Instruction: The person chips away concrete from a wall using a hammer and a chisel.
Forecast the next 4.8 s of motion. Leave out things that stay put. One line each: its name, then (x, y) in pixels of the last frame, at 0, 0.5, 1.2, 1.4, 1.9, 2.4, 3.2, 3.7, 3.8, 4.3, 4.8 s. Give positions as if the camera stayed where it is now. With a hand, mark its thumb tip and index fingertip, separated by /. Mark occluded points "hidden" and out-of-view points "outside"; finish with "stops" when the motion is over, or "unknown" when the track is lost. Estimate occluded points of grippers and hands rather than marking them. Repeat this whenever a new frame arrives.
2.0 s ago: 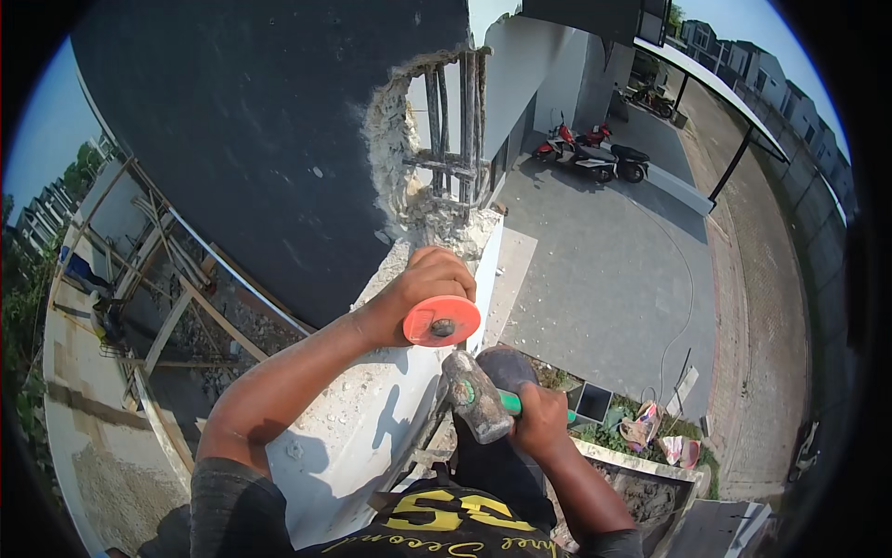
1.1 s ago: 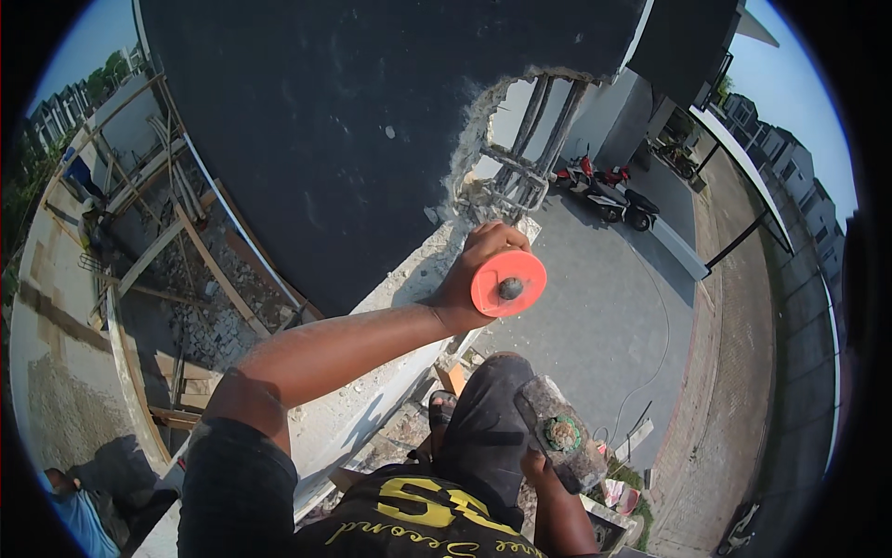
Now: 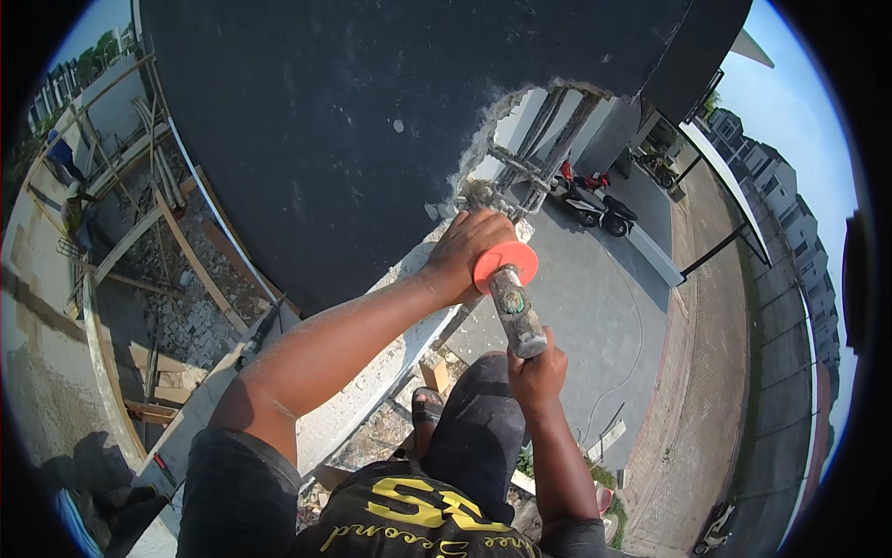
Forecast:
chisel with orange hand guard: (502, 261) (498, 274) (515, 311) (520, 333) (535, 300) (548, 309) (550, 312) (545, 305) (537, 299) (527, 336) (540, 340)
hammer with green handle: (519, 315) (569, 445) (586, 455) (612, 450) (605, 397) (623, 442) (611, 342) (660, 442) (569, 344) (615, 413) (662, 469)
left hand: (508, 267)/(511, 246) (501, 279)/(506, 256) (519, 315)/(530, 301) (520, 334)/(534, 323) (534, 308)/(549, 284) (541, 310)/(555, 291) (543, 303)/(555, 284) (536, 308)/(548, 281) (534, 308)/(548, 281) (530, 343)/(541, 327) (543, 349)/(552, 338)
right hand: (511, 346)/(529, 342) (525, 374)/(535, 379) (537, 417)/(549, 410) (568, 443)/(572, 409) (561, 384)/(570, 380) (594, 432)/(588, 408) (588, 362)/(579, 375) (610, 409)/(599, 396) (555, 366)/(557, 368) (576, 421)/(569, 406) (634, 471)/(617, 434)

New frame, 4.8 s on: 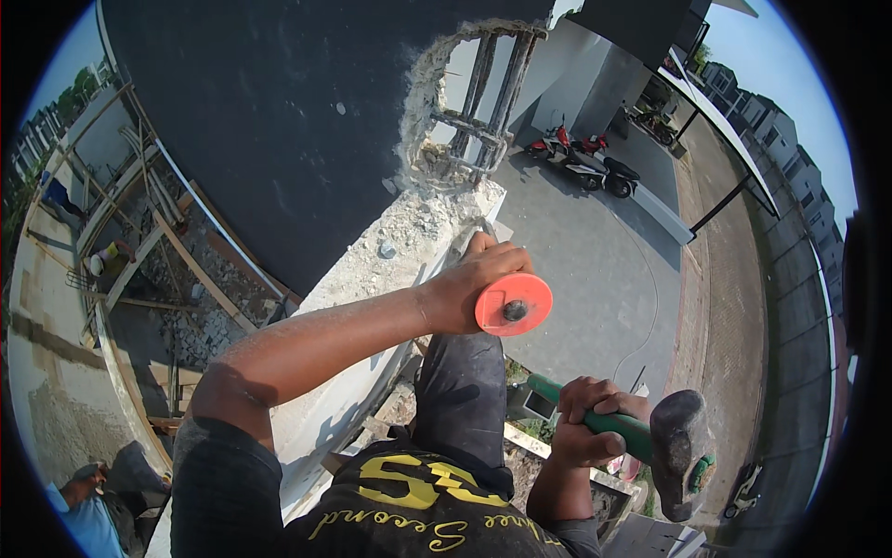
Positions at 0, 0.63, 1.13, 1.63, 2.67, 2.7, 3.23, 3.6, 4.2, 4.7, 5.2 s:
chisel with orange hand guard: (511, 301) (512, 294) (513, 297) (508, 290) (504, 283) (500, 280) (502, 290) (504, 289) (521, 311) (540, 301) (586, 276)
hammer with green handle: (655, 444) (615, 462) (536, 353) (610, 427) (535, 340) (539, 337) (603, 472) (610, 456) (591, 389) (669, 487) (726, 451)
left hand: (517, 311)/(523, 297) (519, 303)/(522, 285) (520, 306)/(524, 292) (513, 304)/(518, 287) (509, 298)/(514, 282) (506, 297)/(511, 281) (504, 300)/(516, 281) (503, 297)/(517, 283) (518, 315)/(532, 306) (531, 310)/(544, 292) (567, 283)/(577, 265)
right hand: (617, 447)/(602, 402) (574, 453)/(581, 407) (526, 377)/(540, 388) (554, 406)/(555, 406) (521, 372)/(529, 369) (521, 366)/(527, 362) (536, 405)/(538, 385) (573, 429)/(567, 425) (553, 412)/(550, 411) (653, 504)/(637, 454) (730, 460)/(701, 430)

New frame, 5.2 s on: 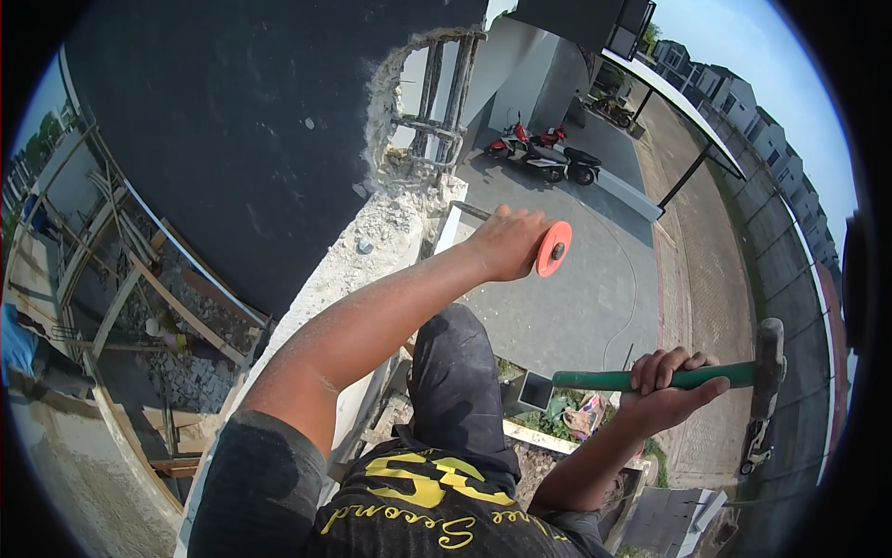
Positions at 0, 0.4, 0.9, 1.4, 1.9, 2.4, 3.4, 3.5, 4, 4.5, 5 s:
chisel with orange hand guard: (551, 247) (547, 242) (551, 241) (551, 246) (550, 249) (544, 249) (456, 299) (469, 277) (492, 262) (477, 242) (488, 259)
hammer with green handle: (718, 377) (669, 336) (709, 371) (709, 388) (695, 384) (672, 372) (617, 361) (619, 363) (670, 409) (555, 342) (594, 409)
left hand: (534, 257)/(540, 238) (525, 249)/(536, 225) (525, 247)/(537, 222) (533, 250)/(541, 223) (533, 249)/(544, 223) (531, 249)/(538, 220) (459, 299)/(463, 291) (470, 282)/(475, 267) (494, 272)/(497, 252) (491, 245)/(492, 228) (495, 263)/(502, 248)
right hand: (725, 384)/(688, 362) (679, 338)/(645, 342) (723, 372)/(694, 363) (724, 389)/(698, 371) (679, 361)/(643, 360) (670, 354)/(637, 350) (608, 364)/(579, 378) (609, 370)/(580, 384) (642, 438)/(610, 391) (513, 337)/(537, 324) (552, 400)/(549, 362)

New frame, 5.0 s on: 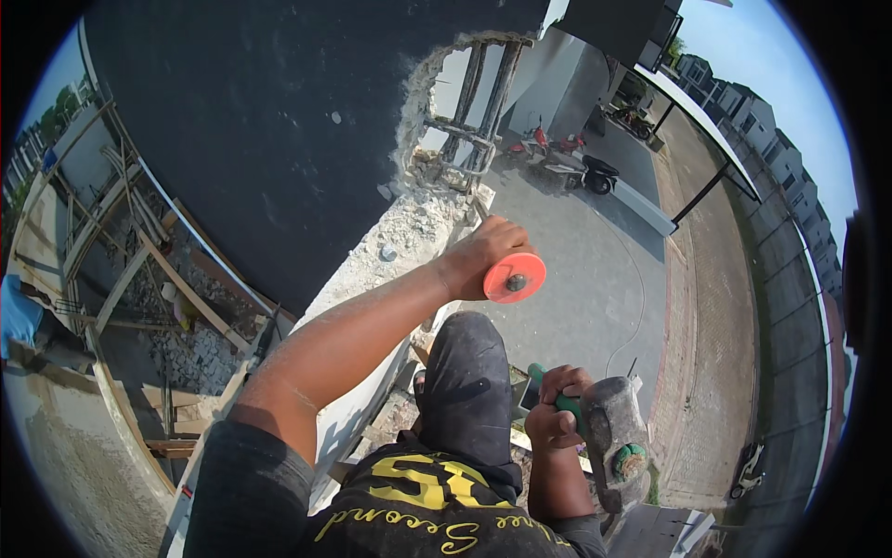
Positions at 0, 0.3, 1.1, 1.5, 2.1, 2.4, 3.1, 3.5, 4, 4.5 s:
chisel with orange hand guard: (513, 275) (523, 278) (546, 228) (548, 231) (518, 259) (531, 258) (509, 233) (486, 240) (521, 294) (521, 305)
hammer with green handle: (608, 438) (653, 430) (579, 290) (579, 291) (596, 299) (731, 397) (744, 444) (579, 307) (701, 401) (714, 469)
left hand: (519, 279)/(528, 265) (520, 278)/(538, 266) (541, 236)/(532, 202) (544, 237)/(539, 208) (511, 255)/(517, 224) (528, 262)/(539, 246) (523, 240)/(521, 217) (498, 245)/(495, 226) (528, 299)/(527, 276) (524, 306)/(524, 293)
right hand: (569, 427)/(567, 387) (619, 437)/(606, 389) (554, 303)/(557, 325) (558, 302)/(551, 320) (578, 314)/(566, 329) (741, 399)/(705, 373) (765, 468)/(735, 409) (544, 330)/(547, 342) (681, 409)/(648, 381) (704, 493)/(678, 428)

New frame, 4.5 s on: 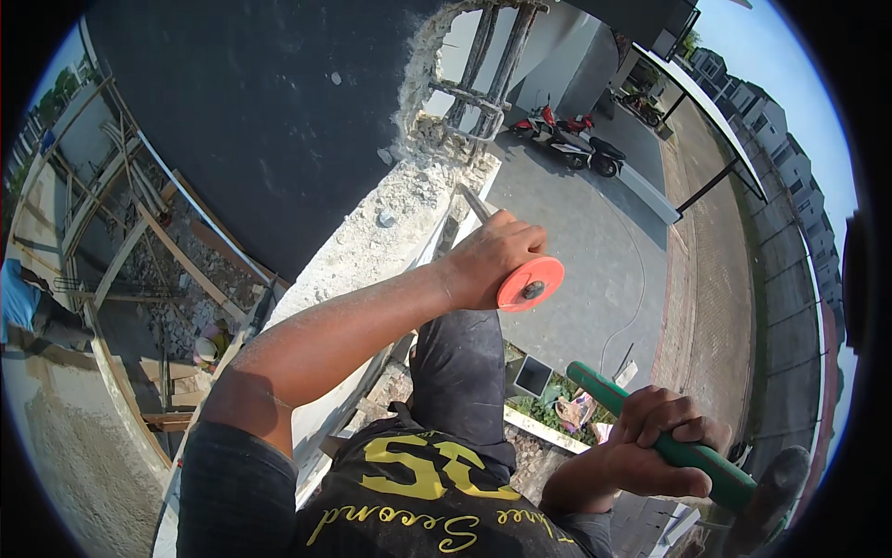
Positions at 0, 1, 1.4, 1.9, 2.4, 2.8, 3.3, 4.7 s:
chisel with orange hand guard: (527, 280) (495, 271) (492, 257) (485, 248) (524, 214) (551, 181) (518, 181) (500, 222)
hammer with green handle: (718, 473) (545, 315) (651, 449) (584, 419) (732, 404) (768, 364) (715, 300) (663, 382)
left hand: (530, 282)/(531, 268) (500, 278)/(502, 268) (497, 261)/(498, 245) (501, 245)/(491, 233) (534, 228)/(532, 202) (554, 194)/(548, 165) (532, 200)/(529, 165) (505, 226)/(503, 209)
right hand: (707, 498)/(685, 424) (518, 358)/(532, 349) (627, 449)/(609, 405) (529, 368)/(534, 362) (705, 418)/(667, 360) (783, 381)/(739, 341) (691, 306)/(653, 307) (622, 374)/(604, 349)

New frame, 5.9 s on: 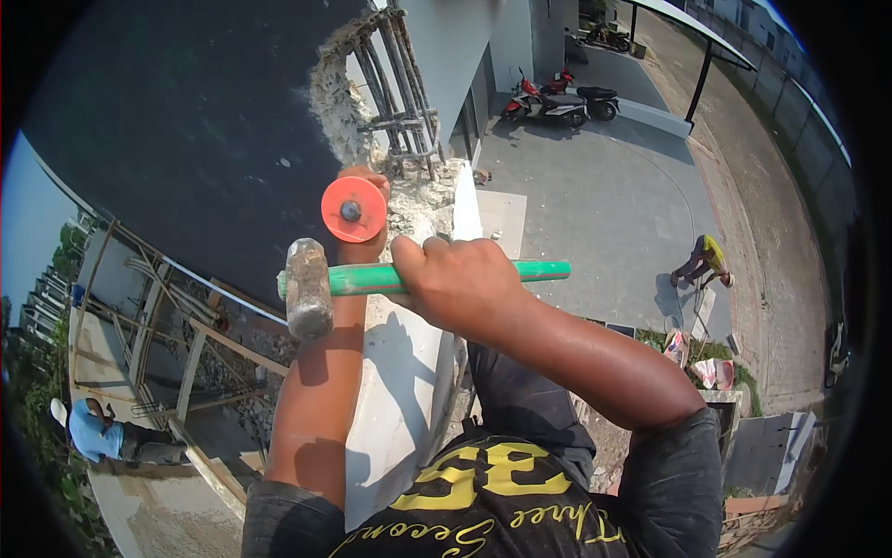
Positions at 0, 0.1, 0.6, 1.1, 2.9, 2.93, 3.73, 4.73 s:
chisel with orange hand guard: (354, 209) (348, 200) (349, 207) (357, 203) (345, 207) (350, 204) (403, 244) (324, 205)
hammer with green handle: (369, 280) (377, 243) (321, 319) (363, 270) (356, 273) (354, 294) (526, 334) (541, 345)
left hand: (389, 186)/(376, 174) (380, 187)/(371, 179) (377, 190)/(373, 183) (388, 188)/(382, 179) (376, 193)/(369, 183) (379, 191)/(374, 183) (408, 229)/(410, 217) (366, 199)/(364, 195)
right hand: (397, 278)/(424, 263) (399, 257)/(430, 243) (355, 319)/(385, 291) (391, 276)/(415, 253) (393, 289)/(426, 261) (395, 288)/(427, 261) (519, 349)/(544, 346) (538, 360)/(561, 357)

